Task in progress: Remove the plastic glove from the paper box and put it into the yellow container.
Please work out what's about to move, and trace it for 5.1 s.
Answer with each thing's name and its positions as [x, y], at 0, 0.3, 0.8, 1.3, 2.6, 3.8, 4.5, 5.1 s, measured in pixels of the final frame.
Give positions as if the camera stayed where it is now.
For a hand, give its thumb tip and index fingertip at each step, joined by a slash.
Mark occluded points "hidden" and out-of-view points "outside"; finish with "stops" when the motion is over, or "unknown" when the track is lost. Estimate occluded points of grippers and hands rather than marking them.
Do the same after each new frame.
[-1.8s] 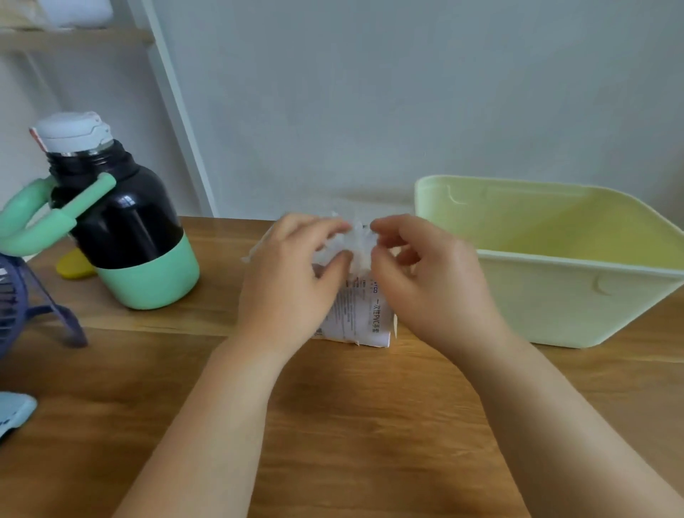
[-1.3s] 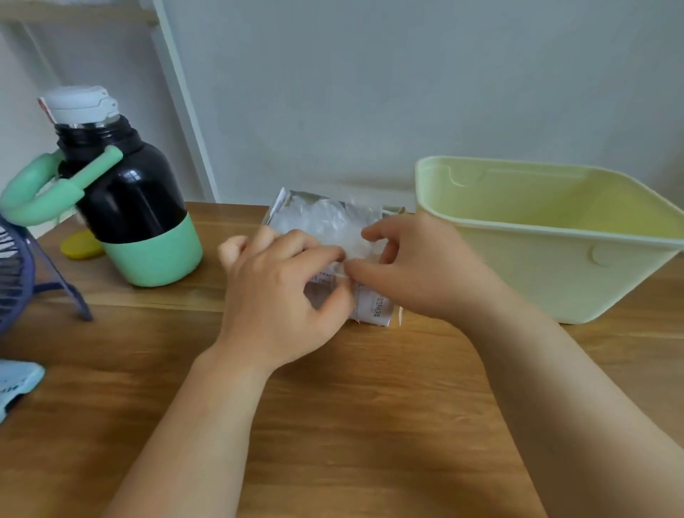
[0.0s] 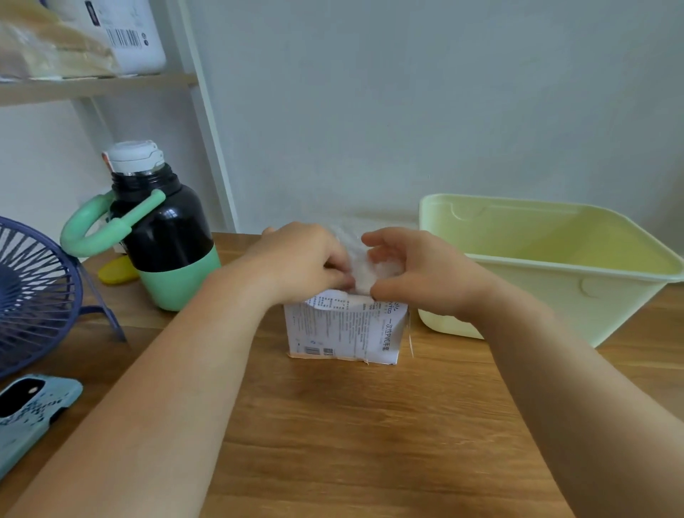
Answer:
white printed paper box: [345, 326] [345, 325] [345, 325] [347, 326] [359, 330] [344, 320] stops
clear plastic glove: hidden [349, 253] [351, 257] [348, 257] [397, 229] [424, 260] [470, 263] [485, 262]
left hand: [357, 273]/[349, 282] [336, 233]/[332, 253] [347, 257]/[364, 252] [366, 284]/[352, 210] [416, 295]/[389, 239] [444, 193]/[450, 198] [488, 193]/[455, 160] [554, 263]/[474, 307]
right hand: [368, 285]/[354, 230] [357, 268]/[353, 224] [361, 241]/[357, 232] [370, 244]/[374, 255] [457, 196]/[441, 188] [663, 203]/[534, 131] [553, 174]/[567, 182] [576, 247]/[582, 260]

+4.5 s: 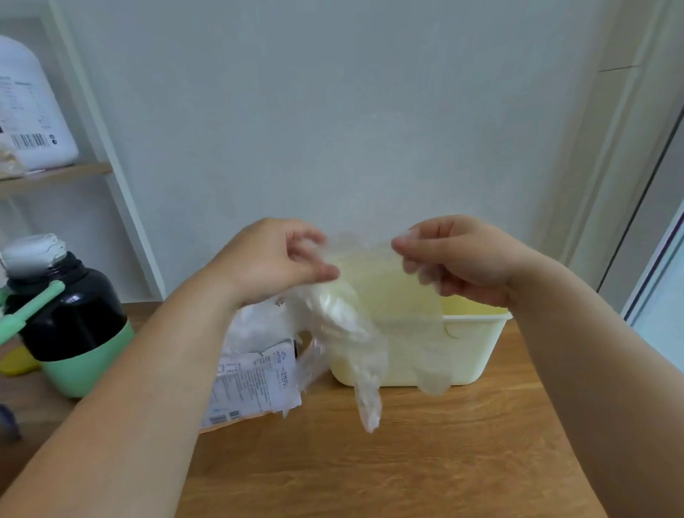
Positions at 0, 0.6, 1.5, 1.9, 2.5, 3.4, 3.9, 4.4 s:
clear plastic glove: [366, 315] [385, 310] [407, 355] [368, 339] stops
clear plastic glove: hidden hidden hidden hidden hidden [244, 307] [275, 268] [308, 246]
left hand: [344, 266]/[326, 236] [402, 318]/[360, 358] [388, 383]/[395, 374] [369, 297]/[379, 299] [257, 280]/[280, 276] [247, 313]/[236, 281] [266, 337]/[256, 317] [325, 285]/[304, 259]
right hand: [394, 246]/[402, 252] [444, 293]/[448, 304] [436, 339]/[452, 353] [423, 284]/[417, 284] [339, 285]/[333, 272] [258, 304]/[264, 318] [321, 248]/[311, 245] [348, 241]/[331, 245]

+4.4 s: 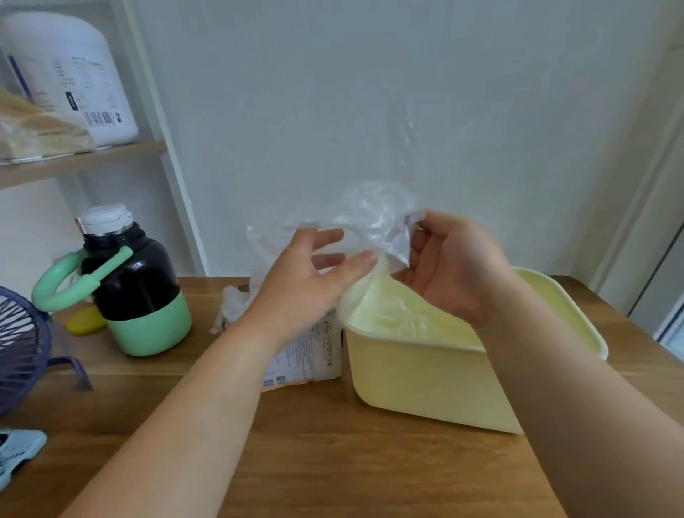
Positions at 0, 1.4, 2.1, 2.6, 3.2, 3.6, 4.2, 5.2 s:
clear plastic glove: [363, 219] [400, 220] [393, 226] [393, 228] [424, 238] [443, 282] [457, 324] hidden
left hand: [384, 254]/[356, 233] [378, 229]/[385, 229] [377, 223]/[388, 223] [368, 218]/[404, 231] [428, 245]/[424, 240] [453, 286]/[440, 266] [435, 309]/[430, 322] [294, 284]/[290, 265]
right hand: [401, 216]/[387, 217] [518, 199]/[456, 195] [439, 225]/[454, 199] [453, 216]/[465, 203] [429, 213]/[432, 202] [469, 269]/[471, 276] [496, 353]/[516, 351] [313, 289]/[308, 272]

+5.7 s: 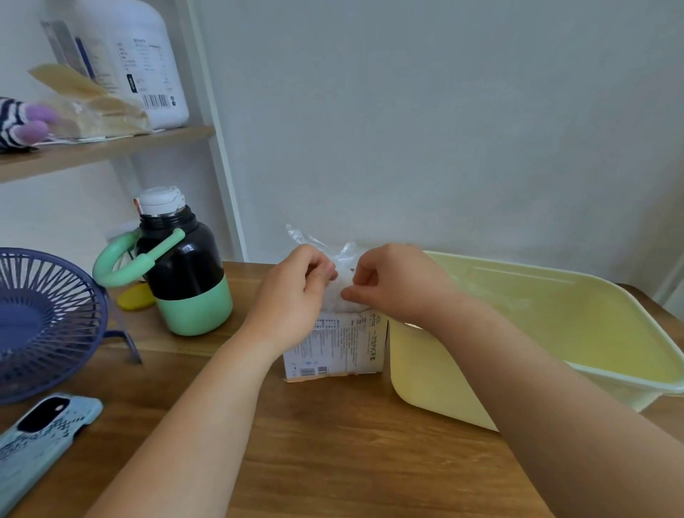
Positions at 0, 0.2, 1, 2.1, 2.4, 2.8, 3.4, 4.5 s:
clear plastic glove: [339, 276] [333, 277] [393, 230] [469, 227] [477, 271] [471, 253] [507, 316] [490, 320]
left hand: [329, 258]/[335, 269] [307, 253]/[320, 256] [369, 289]/[347, 274] [425, 223]/[399, 212] [454, 216]/[431, 204] [418, 218]/[425, 230] [503, 321]/[517, 320] [468, 349]/[453, 356]
right hand: [339, 288]/[355, 284] [346, 273]/[356, 284] [450, 189]/[423, 211] [536, 213]/[553, 205] [535, 210]/[545, 209] [524, 234]/[537, 231] [563, 306]/[527, 307] [517, 347]/[519, 338]

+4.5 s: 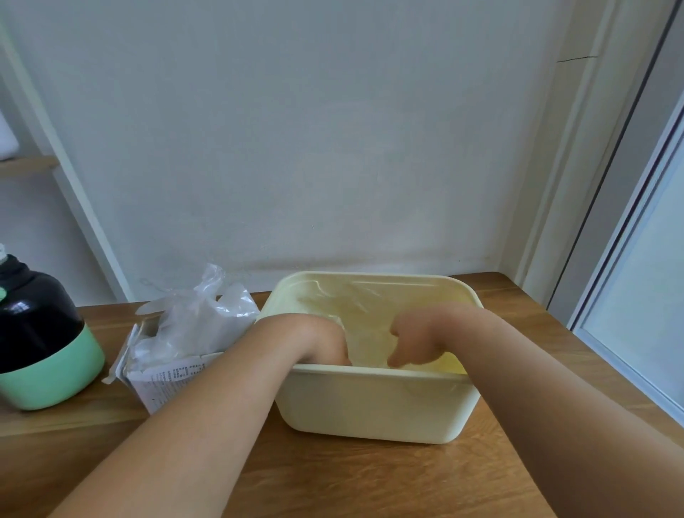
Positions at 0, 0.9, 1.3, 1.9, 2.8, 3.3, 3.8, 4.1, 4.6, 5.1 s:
clear plastic glove: hidden [220, 306] [209, 312] [210, 313] [286, 275] [274, 247] [281, 240] [293, 240] [305, 252] [305, 238]
left hand: [348, 365]/[340, 372] [221, 317]/[218, 283] [215, 323]/[207, 301] [205, 310]/[197, 293] [245, 297]/[203, 218] [258, 257]/[247, 255] [278, 262]/[282, 232] [262, 227]/[290, 231] [300, 229]/[261, 212] [266, 230]/[255, 221]
right hand: [389, 355]/[396, 343] [226, 316]/[228, 286] [216, 307]/[242, 329] [215, 300]/[242, 328] [270, 247]/[276, 250] [352, 171]/[370, 177] [257, 252]/[260, 253] [291, 264]/[281, 217] [317, 240]/[355, 187] [340, 231]/[356, 188]

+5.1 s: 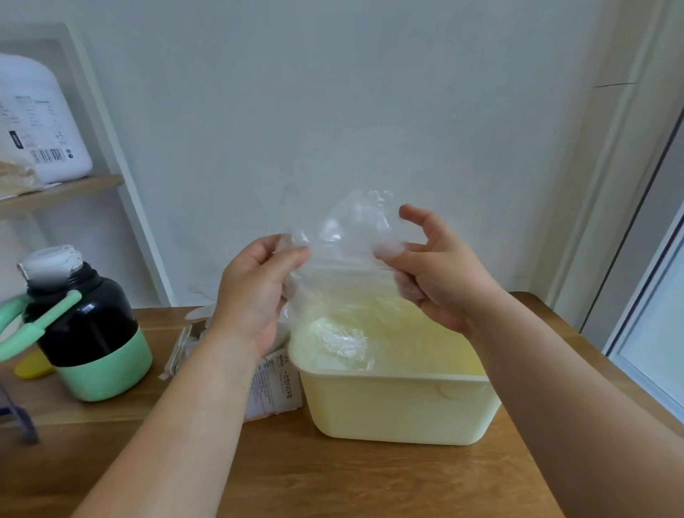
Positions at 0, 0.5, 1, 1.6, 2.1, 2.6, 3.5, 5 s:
clear plastic glove: [344, 256] [398, 308] [396, 333] hidden hidden hidden hidden hidden
clear plastic glove: hidden hidden hidden [266, 313] [253, 320] [246, 313] [296, 273] [355, 338]
left hand: [310, 248]/[300, 239] [388, 342]/[394, 319] [379, 346]/[385, 344] [246, 307]/[249, 285] [246, 326]/[246, 299] [260, 322]/[238, 289] [256, 240]/[307, 244] [331, 254]/[305, 227]
right hand: [378, 251]/[393, 210] [439, 326]/[414, 273] [439, 368]/[440, 350] [284, 286]/[277, 286] [253, 318]/[265, 325] [247, 316]/[258, 308] [348, 252]/[331, 244] [354, 268]/[357, 268]

